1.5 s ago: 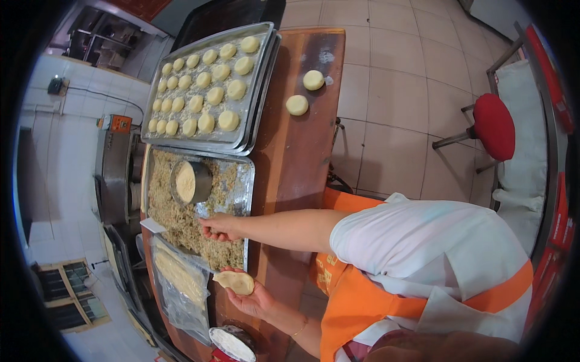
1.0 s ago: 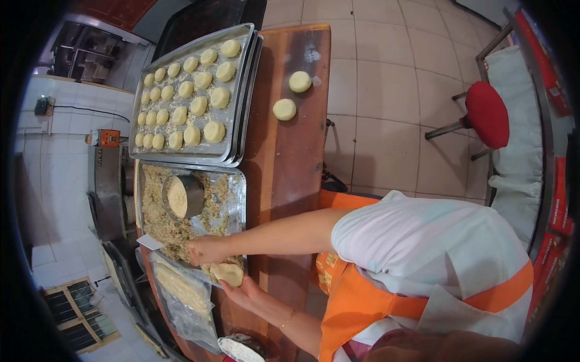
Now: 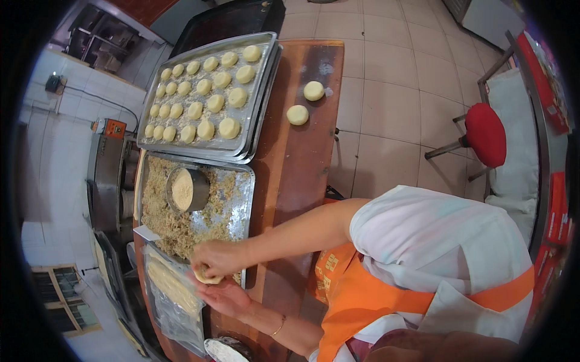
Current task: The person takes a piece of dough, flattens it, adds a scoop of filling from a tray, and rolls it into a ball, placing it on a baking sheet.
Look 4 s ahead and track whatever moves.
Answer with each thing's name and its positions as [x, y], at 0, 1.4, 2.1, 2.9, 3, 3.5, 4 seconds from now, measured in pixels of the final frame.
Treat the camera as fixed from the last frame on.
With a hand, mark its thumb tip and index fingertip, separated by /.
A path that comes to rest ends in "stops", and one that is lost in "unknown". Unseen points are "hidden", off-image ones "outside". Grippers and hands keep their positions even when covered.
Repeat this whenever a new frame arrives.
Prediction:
round filled dough bun: [208, 275] [224, 283] [240, 297] [230, 304] [237, 302] [239, 295] [248, 294]
left hand: [195, 289]/[192, 269] [212, 287]/[209, 275] [228, 298]/[223, 282] [229, 320]/[219, 290] [229, 317]/[219, 288] [229, 309]/[223, 280] [237, 300]/[229, 271]
right hand: [207, 275]/[205, 271] [228, 288]/[206, 285] [245, 312]/[220, 307] [219, 323]/[208, 314] [229, 324]/[219, 314] [233, 319]/[231, 314] [239, 318]/[239, 310]

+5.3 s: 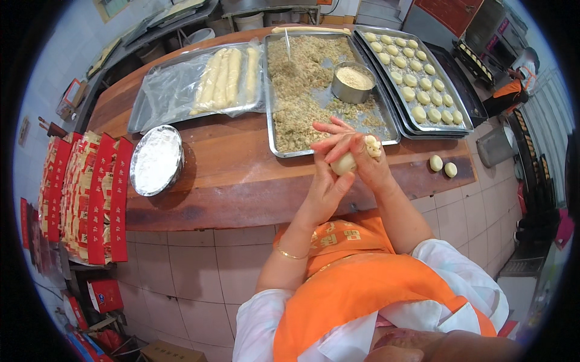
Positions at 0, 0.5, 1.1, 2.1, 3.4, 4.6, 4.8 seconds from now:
round filled dough bun: [343, 164] [342, 163] [346, 174] [332, 168] [313, 173] [257, 198] [254, 199]
small dough scrap: [372, 146] [376, 150] [377, 157] [363, 157] [335, 164] [295, 183] [286, 182]
left hand: [337, 171]/[341, 142] [326, 164]/[346, 149] [330, 172]/[341, 156] [324, 160]/[335, 148] [289, 158]/[313, 155] [267, 199]/[256, 184] [247, 183]/[246, 175]
right hand: [357, 144]/[321, 153] [366, 145]/[321, 146] [362, 156]/[312, 167] [331, 158]/[333, 151] [327, 171]/[325, 166] [299, 193]/[295, 182] [320, 191]/[316, 181]

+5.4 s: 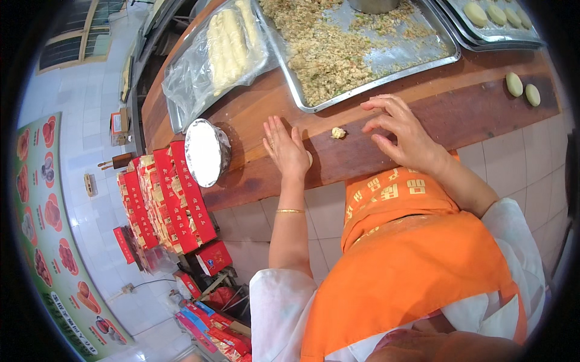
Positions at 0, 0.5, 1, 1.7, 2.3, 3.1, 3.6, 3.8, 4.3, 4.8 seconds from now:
round filled dough bun: [308, 159] [298, 156] [302, 150] [531, 85] [542, 85] stops
long dough log: [248, 22] [248, 22] [248, 22] [248, 22] [248, 22] [248, 22] [256, 25] [255, 24] outside [256, 10]
left hand: [294, 129]/[274, 117] [275, 135]/[272, 123] [273, 157]/[296, 137] [380, 118]/[397, 110] [350, 145]/[352, 131] [249, 58]/[249, 55] [216, 76]/[219, 77] [217, 80]/[218, 80] [211, 57]/[189, 60] [237, 98]/[238, 69]
right hand: [377, 137]/[374, 130] [393, 147]/[391, 142] [373, 161]/[364, 147] [524, 87]/[534, 75] [431, 128]/[427, 122] [295, 75]/[296, 73] [277, 55]/[275, 57] [271, 56]/[268, 60] outside unknown

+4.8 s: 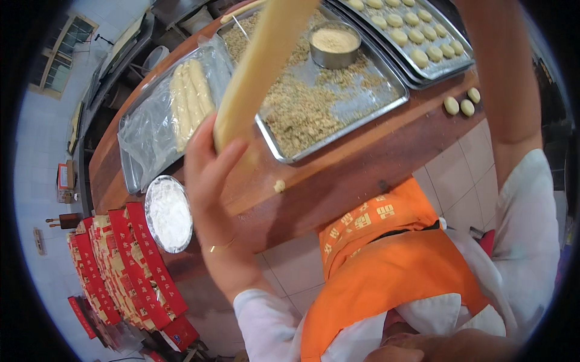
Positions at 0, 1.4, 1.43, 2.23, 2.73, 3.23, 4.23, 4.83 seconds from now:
long dough log: [263, 59] [299, 205] [296, 207] [278, 207] [277, 218] [264, 220] [299, 204] [297, 203]
left hand: [241, 143]/[233, 117] [224, 214]/[221, 202] [228, 211]/[224, 199] [235, 247]/[217, 235] [187, 261]/[198, 260] [170, 269]/[176, 263] [295, 205]/[284, 207] [344, 186]/[335, 169]
right hand: outside [261, 220]/[249, 197] [248, 225]/[236, 200] [245, 243]/[228, 230] [264, 237]/[260, 228] [314, 201]/[306, 190] [366, 181]/[365, 168] [385, 148]/[378, 126]

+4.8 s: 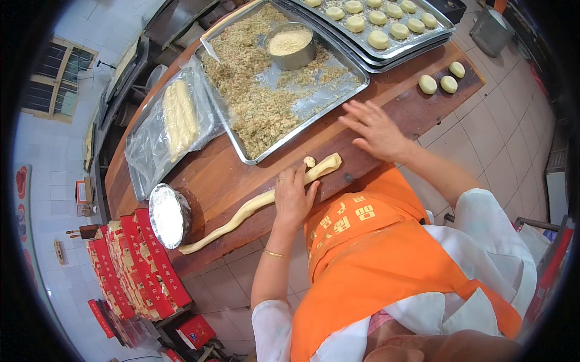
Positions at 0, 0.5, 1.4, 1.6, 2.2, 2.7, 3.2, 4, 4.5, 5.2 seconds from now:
small dough scrap: [309, 162] [309, 162] [309, 162] [309, 162] [309, 162] [309, 162] [326, 139] hidden hidden hidden
long dough log: [263, 200] [261, 201] [271, 201] [274, 209] [267, 213] [258, 217] stops
flat dough wrapper: hidden hidden hidden hidden hidden [323, 165] [345, 154] [347, 159] [348, 162] [326, 167]
left hand: [317, 183]/[305, 166] [326, 179]/[317, 162] [264, 193]/[246, 176] [280, 210]/[260, 193] [326, 172]/[322, 165] [312, 161]/[305, 152] [328, 146]/[324, 136] [361, 136]/[363, 110] [369, 130]/[366, 103] [363, 152]/[363, 133]
right hand: [357, 142]/[345, 120] [330, 146]/[327, 144] [308, 178]/[288, 152] [341, 181]/[327, 163] [331, 178]/[328, 162] [323, 167]/[318, 164] [351, 154]/[353, 148] [383, 123]/[376, 117] [390, 114]/[382, 107] [365, 121]/[360, 114]

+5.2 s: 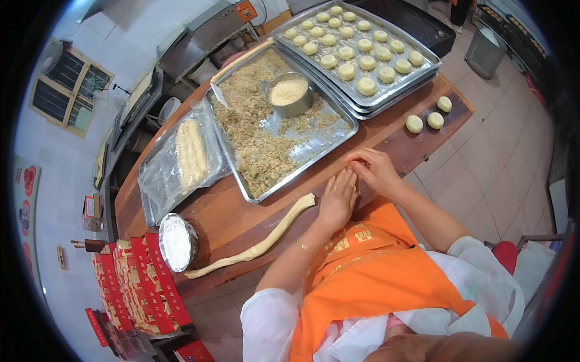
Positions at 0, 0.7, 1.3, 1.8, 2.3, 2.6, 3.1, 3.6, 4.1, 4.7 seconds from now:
flat dough wrapper: [319, 206] [294, 211] [289, 207] [281, 198] [281, 201] [280, 193] [272, 189] [266, 169] [260, 164] [247, 159]
left hand: [355, 192]/[355, 174] [281, 204]/[289, 203] [274, 202]/[285, 196] [274, 188]/[280, 182] [270, 191]/[276, 186] [273, 184]/[278, 179] [286, 188]/[275, 182] [274, 172]/[268, 164] [247, 157]/[256, 151] [239, 153]/[250, 146]
right hand: [354, 164]/[350, 159] [274, 149]/[270, 129] [272, 127]/[278, 131] [270, 124]/[278, 139] [268, 115]/[272, 133] [263, 123]/[269, 134] [261, 121]/[272, 139] [256, 155]/[252, 145] [256, 164]/[252, 157] [252, 157]/[252, 151]

